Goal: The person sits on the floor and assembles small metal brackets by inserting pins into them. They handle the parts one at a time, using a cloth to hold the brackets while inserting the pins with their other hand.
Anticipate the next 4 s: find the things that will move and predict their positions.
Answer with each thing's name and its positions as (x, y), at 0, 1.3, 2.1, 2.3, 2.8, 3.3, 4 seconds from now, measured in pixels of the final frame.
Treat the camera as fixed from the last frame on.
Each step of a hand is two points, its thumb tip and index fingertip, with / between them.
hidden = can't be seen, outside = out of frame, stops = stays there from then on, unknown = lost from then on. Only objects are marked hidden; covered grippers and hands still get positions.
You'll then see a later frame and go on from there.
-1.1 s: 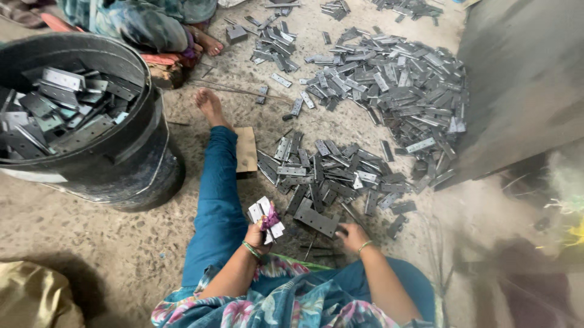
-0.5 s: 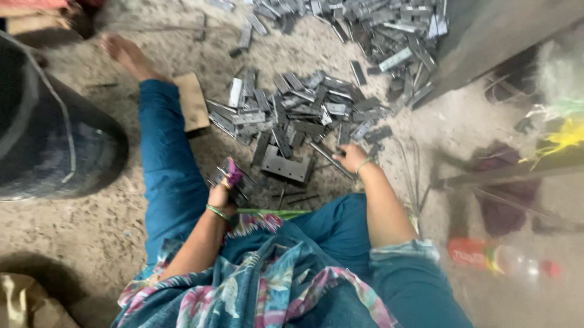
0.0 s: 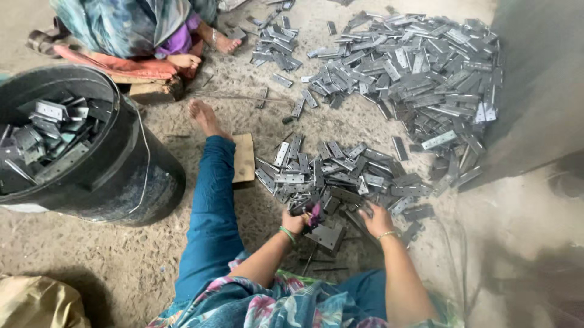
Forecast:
bunch of metal hinge brackets: (304, 207) (322, 224) (324, 229) (327, 226) (321, 230) (320, 230) (181, 147)
large steel bolt: (358, 221) (356, 219) (326, 223) (347, 212) (342, 222) (330, 224) hidden
left hand: (309, 215)/(310, 204) (330, 231)/(328, 212) (331, 238)/(328, 219) (330, 231)/(328, 215) (327, 241)/(323, 223) (330, 239)/(322, 221) (206, 148)/(195, 142)
right hand: (357, 211)/(364, 199) (362, 226)/(369, 226) (343, 242)/(347, 245) (357, 233)/(357, 239) (348, 241)/(350, 242) (349, 237)/(352, 241) (361, 202)/(373, 199)

